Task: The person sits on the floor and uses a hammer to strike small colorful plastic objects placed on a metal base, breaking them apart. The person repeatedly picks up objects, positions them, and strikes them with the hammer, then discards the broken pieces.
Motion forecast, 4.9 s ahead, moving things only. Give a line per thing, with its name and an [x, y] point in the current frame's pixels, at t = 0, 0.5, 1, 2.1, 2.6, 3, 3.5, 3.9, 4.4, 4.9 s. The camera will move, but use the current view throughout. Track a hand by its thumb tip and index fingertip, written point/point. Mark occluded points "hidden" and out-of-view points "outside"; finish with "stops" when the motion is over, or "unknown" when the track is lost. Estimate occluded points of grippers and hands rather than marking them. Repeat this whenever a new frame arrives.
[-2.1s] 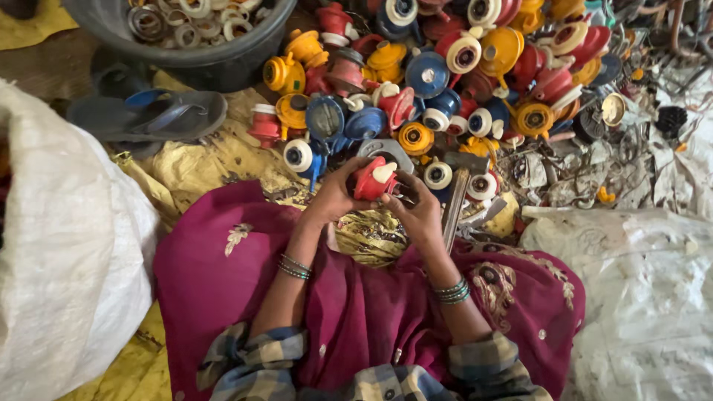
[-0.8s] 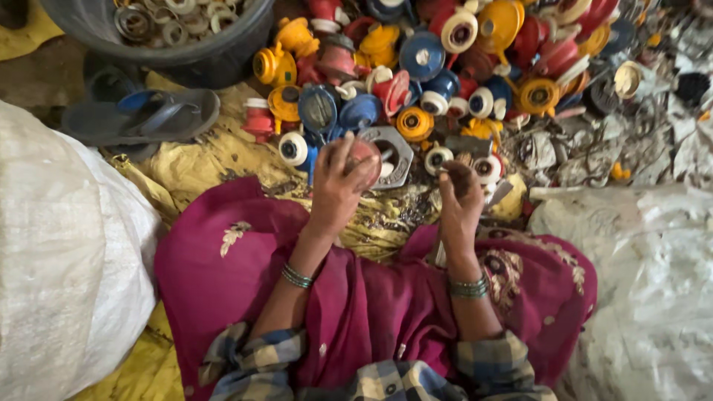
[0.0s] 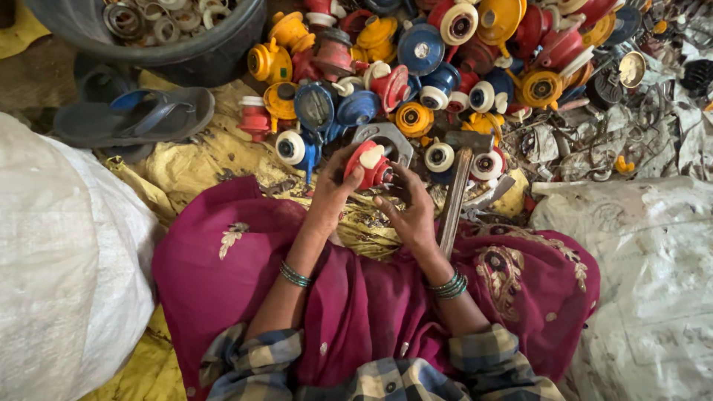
red gas regulator: [369, 166] [363, 179] [373, 185] [357, 175] [349, 173] [344, 174] [335, 170] stops
wooden-handled hammer: [456, 195] [456, 195] [456, 195] [456, 195] [449, 194] [456, 204] [397, 213] [380, 216] [396, 198] [422, 185]
left hand: [361, 170]/[361, 146] [333, 157]/[364, 156] [344, 160]/[362, 166] [369, 189]/[360, 163] [362, 194]/[342, 153] [360, 188]/[338, 160] [324, 160]/[335, 166] [320, 158]/[341, 168] [325, 158]/[345, 169] [320, 155]/[341, 169]
right hand: [376, 200]/[395, 165] [379, 195]/[392, 173] [382, 200]/[380, 177] [466, 189]/[459, 171] [453, 185]/[442, 188] [445, 204]/[444, 206] [382, 231]/[398, 215] [374, 234]/[384, 222] [389, 224]/[401, 212] [414, 225]/[417, 206]

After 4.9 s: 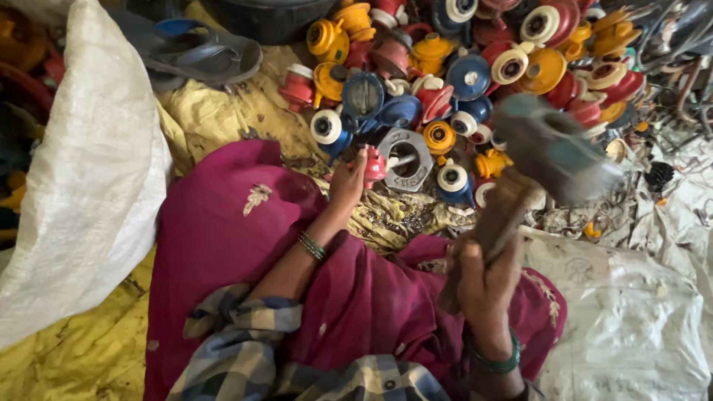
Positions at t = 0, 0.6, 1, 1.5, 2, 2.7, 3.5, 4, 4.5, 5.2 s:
red gas regulator: [372, 166] [368, 168] [379, 162] [392, 155] [382, 160] [405, 162] [390, 176] [388, 173] [389, 163] [393, 165]
wooden-handled hammer: [501, 212] [443, 231] [441, 246] [430, 252] stops
left hand: [364, 151]/[374, 171] [359, 155]/[368, 158] [356, 141]/[382, 149] [406, 174]/[391, 138] [391, 175]/[382, 139] [401, 190]/[404, 136] [374, 181]/[400, 157] [402, 189]/[375, 139] [396, 160]/[381, 142] [393, 167]/[384, 140]
right hand: [474, 245]/[481, 229] [439, 235]/[433, 240] [443, 243]/[432, 244] [425, 245]/[422, 253] stops

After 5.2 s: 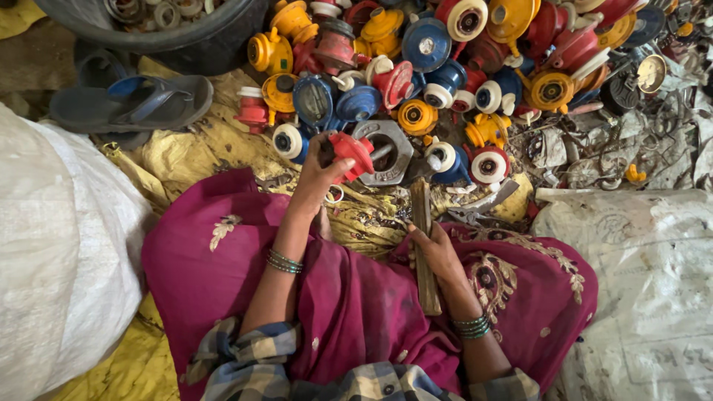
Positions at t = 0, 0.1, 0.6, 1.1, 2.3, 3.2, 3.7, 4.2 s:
red gas regulator: [351, 156] [350, 159] [351, 158] [354, 160] [366, 161] [364, 155] [364, 157] [366, 161]
wooden-handled hammer: [423, 232] [424, 232] [424, 232] [424, 232] [424, 214] [426, 207] [414, 212] [419, 223]
left hand: [349, 159]/[337, 133] [344, 158]/[341, 138] [348, 150]/[339, 145] [362, 180]/[347, 134] [353, 176]/[347, 158] [354, 170]/[353, 163] [356, 170]/[354, 168] [355, 171]/[355, 171]

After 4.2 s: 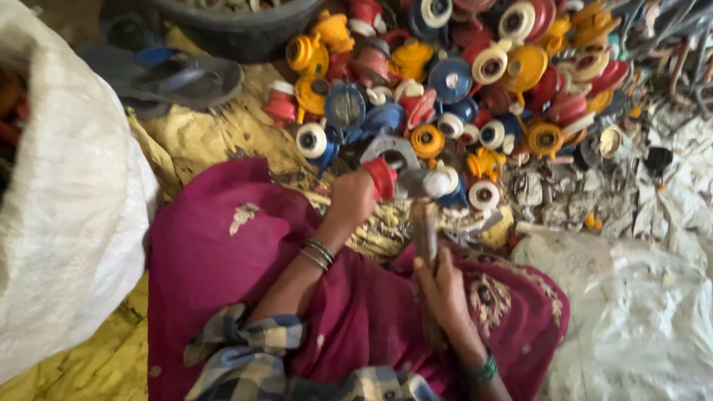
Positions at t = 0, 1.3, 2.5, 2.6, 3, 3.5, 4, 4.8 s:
wooden-handled hammer: [427, 245] [425, 263] [438, 257] [436, 253] [435, 243] [535, 257] [560, 261] [484, 236]
left hand: [367, 185]/[367, 186] [378, 203]/[364, 167] [360, 185]/[362, 168] [359, 184]/[363, 173] [361, 186]/[364, 178] [365, 185]/[366, 183] [364, 188]/[366, 182] [370, 199]/[366, 186]
right hand: [421, 252]/[429, 250] [418, 270]/[417, 272] [428, 270]/[433, 262] [425, 268]/[431, 258] [422, 263]/[428, 261] [481, 274]/[473, 265] [514, 292]/[499, 279] [457, 251]/[453, 250]

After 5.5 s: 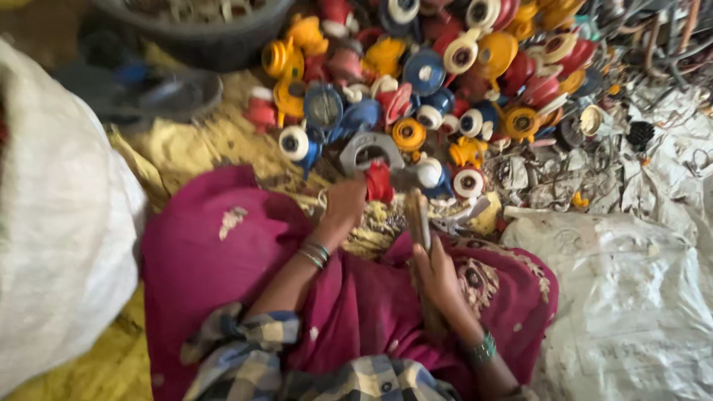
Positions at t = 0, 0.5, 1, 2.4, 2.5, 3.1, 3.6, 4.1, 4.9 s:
wooden-handled hammer: [421, 239] [598, 233] [623, 252] [418, 257] [419, 257] [414, 256] [458, 238] [498, 230] [605, 241]
left hand: [360, 190]/[358, 186] [357, 189]/[357, 184] [354, 187]/[355, 172] [381, 201]/[356, 173] [381, 204]/[358, 174] [367, 194]/[359, 188] [366, 199]/[359, 190] [366, 195]/[364, 189] [367, 190]/[366, 189]
right hand: [425, 247]/[420, 251] [510, 237]/[494, 226] [608, 270]/[582, 239] [415, 246]/[406, 255] [416, 246]/[408, 256] [406, 252]/[405, 260] [441, 261]/[447, 250] [476, 267]/[464, 261] [497, 256]/[489, 244]

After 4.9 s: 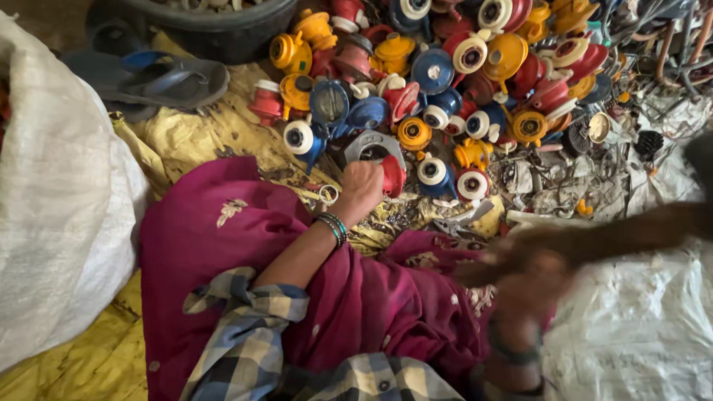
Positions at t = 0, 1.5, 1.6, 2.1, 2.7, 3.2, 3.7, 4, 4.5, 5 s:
red gas regulator: [391, 176] [385, 175] [382, 171] [387, 161] [385, 164] [384, 157] [384, 161] [385, 153] [383, 161] [402, 170]
wooden-handled hammer: [613, 237] [472, 239] [458, 246] [448, 234] [458, 204] [500, 204] [463, 222] [458, 230] [454, 226] [451, 221]
left hand: [373, 182]/[373, 182] [378, 193]/[378, 157] [382, 191]/[373, 155] [382, 180]/[381, 141] [376, 176]/[374, 146] [381, 178]/[373, 141] [386, 176]/[376, 143] [379, 168]/[376, 138] [385, 183]/[376, 145] [400, 189]/[400, 152]
right hand: [504, 249]/[496, 237] [465, 258]/[455, 256] [454, 259]/[444, 259] [443, 250]/[436, 252] [446, 226]/[440, 231] [466, 229]/[476, 222] [439, 243]/[452, 234] [435, 246]/[449, 235] [430, 244]/[443, 241] [430, 240]/[440, 236]

